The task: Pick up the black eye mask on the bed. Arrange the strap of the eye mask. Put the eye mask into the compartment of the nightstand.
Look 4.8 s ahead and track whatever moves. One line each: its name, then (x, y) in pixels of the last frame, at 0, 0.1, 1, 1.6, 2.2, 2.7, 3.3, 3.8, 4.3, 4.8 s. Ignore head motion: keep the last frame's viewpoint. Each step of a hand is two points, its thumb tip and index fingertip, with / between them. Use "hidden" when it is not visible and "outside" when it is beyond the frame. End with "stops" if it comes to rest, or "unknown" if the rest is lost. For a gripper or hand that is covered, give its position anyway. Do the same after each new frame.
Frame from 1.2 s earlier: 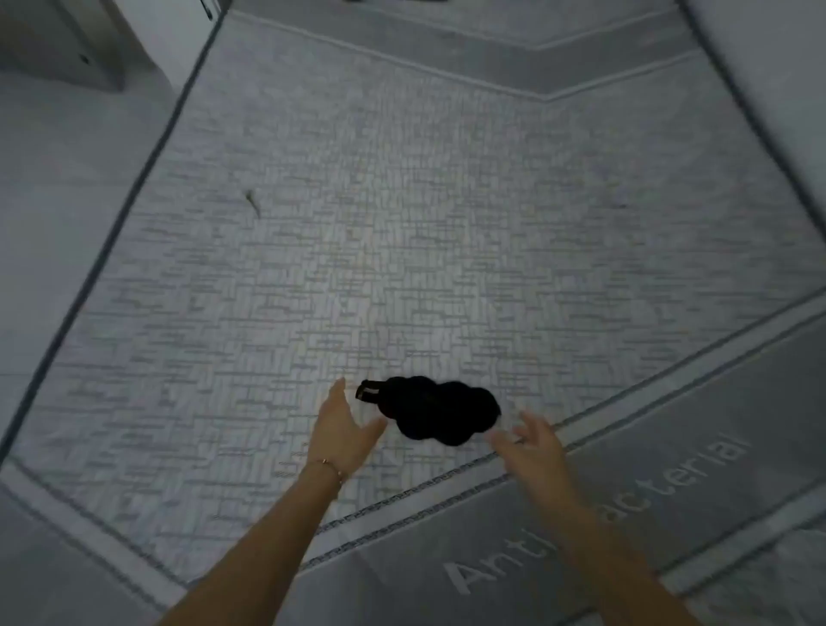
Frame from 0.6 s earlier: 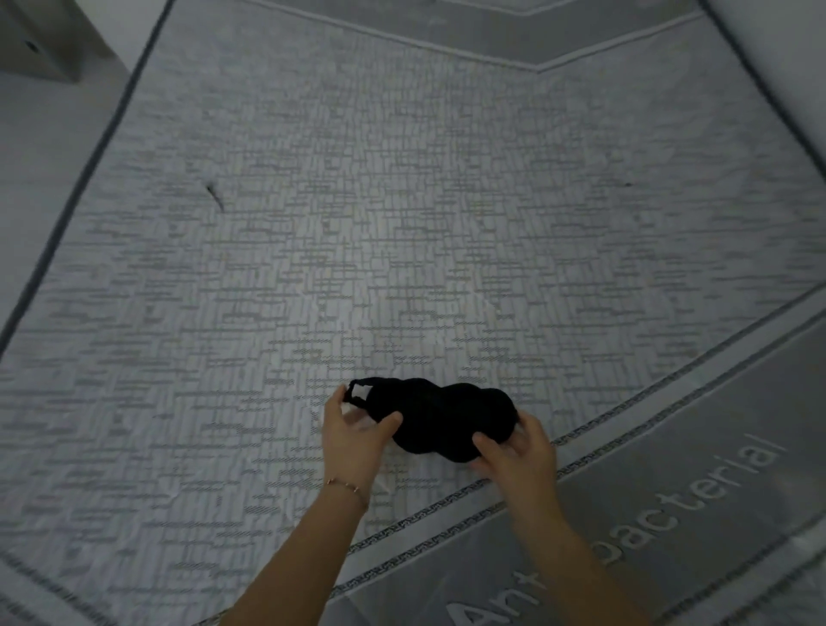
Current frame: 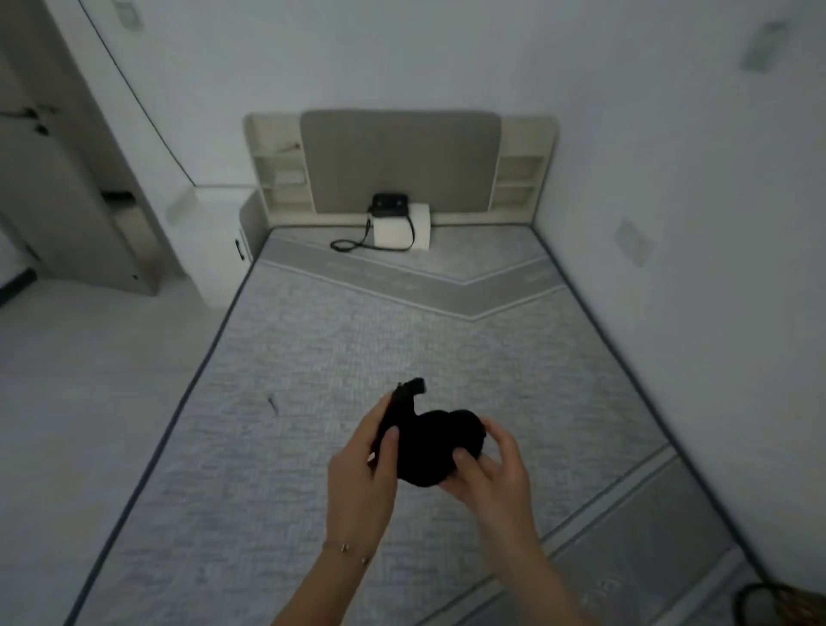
black eye mask: (430, 443) (435, 414) (446, 435) (339, 378) (404, 388) (465, 449) (463, 387) (461, 356) outside hidden
left hand: (394, 431)/(395, 392) (412, 398)/(417, 361) (424, 443)/(450, 392) (333, 394)/(339, 335) (380, 411)/(399, 345) (431, 457)/(420, 340) (446, 411)/(424, 326) (415, 393)/(405, 296) outside unknown
right hand: (457, 452)/(470, 422) (455, 424)/(472, 392) (456, 367)/(415, 337) (587, 385)/(585, 390) (513, 372)/(507, 365) (452, 436)/(432, 373) (534, 421)/(535, 361) (528, 381)/(508, 317) outside unknown

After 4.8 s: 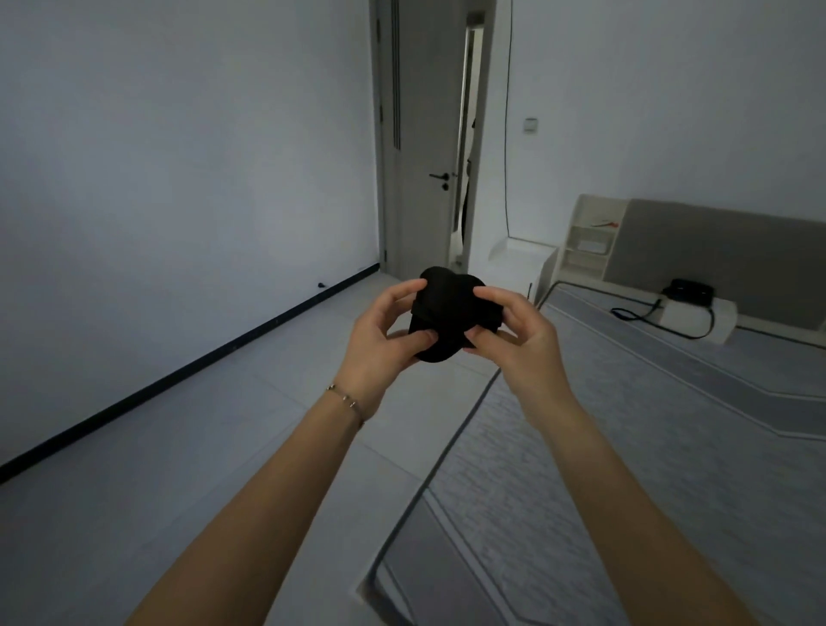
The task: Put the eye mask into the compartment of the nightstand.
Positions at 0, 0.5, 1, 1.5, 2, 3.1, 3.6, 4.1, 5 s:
black eye mask: (450, 314) (351, 251) (366, 214) (437, 195) (507, 186) (580, 206) (595, 226) (595, 232) (587, 239)
left hand: (433, 337)/(429, 286) (335, 263)/(335, 229) (355, 221)/(361, 200) (430, 204)/(436, 185) (502, 193)/(507, 178) (575, 212)/(580, 208) (589, 232)/(589, 235) (586, 242)/(586, 247) (582, 244)/(582, 252)
right hand: (471, 332)/(476, 297) (364, 261)/(369, 241) (372, 222)/(379, 207) (442, 204)/(449, 192) (512, 193)/(517, 183) (582, 216)/(586, 208) (595, 236)/(601, 232) (594, 240)/(599, 239) (583, 242)/(589, 248)

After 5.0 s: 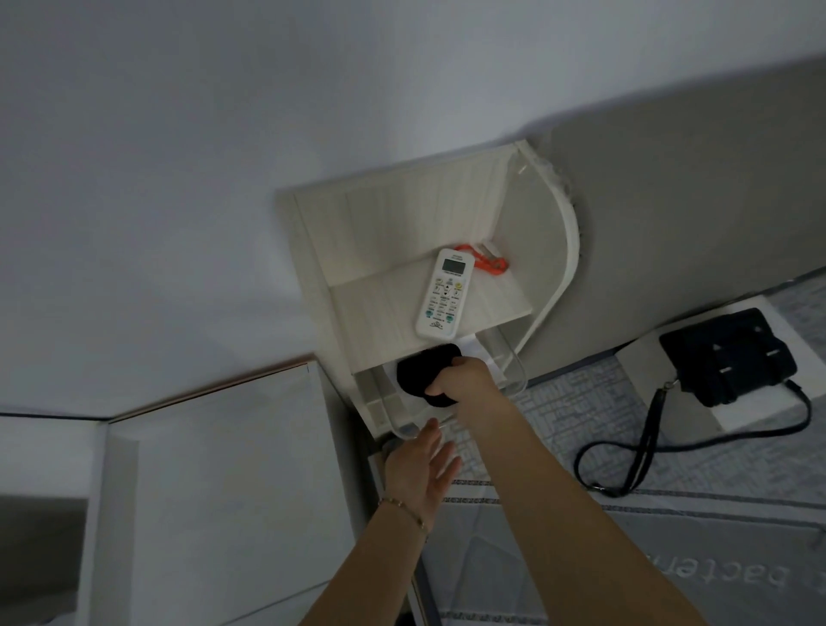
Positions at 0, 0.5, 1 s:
clear plastic tray: (454, 381) (451, 381) (444, 361)
left hand: (441, 425)/(443, 428) (443, 427)/(447, 424) (445, 412)/(437, 388)
right hand: (422, 390)/(440, 373) (466, 442)/(462, 416) (457, 399)/(478, 370)

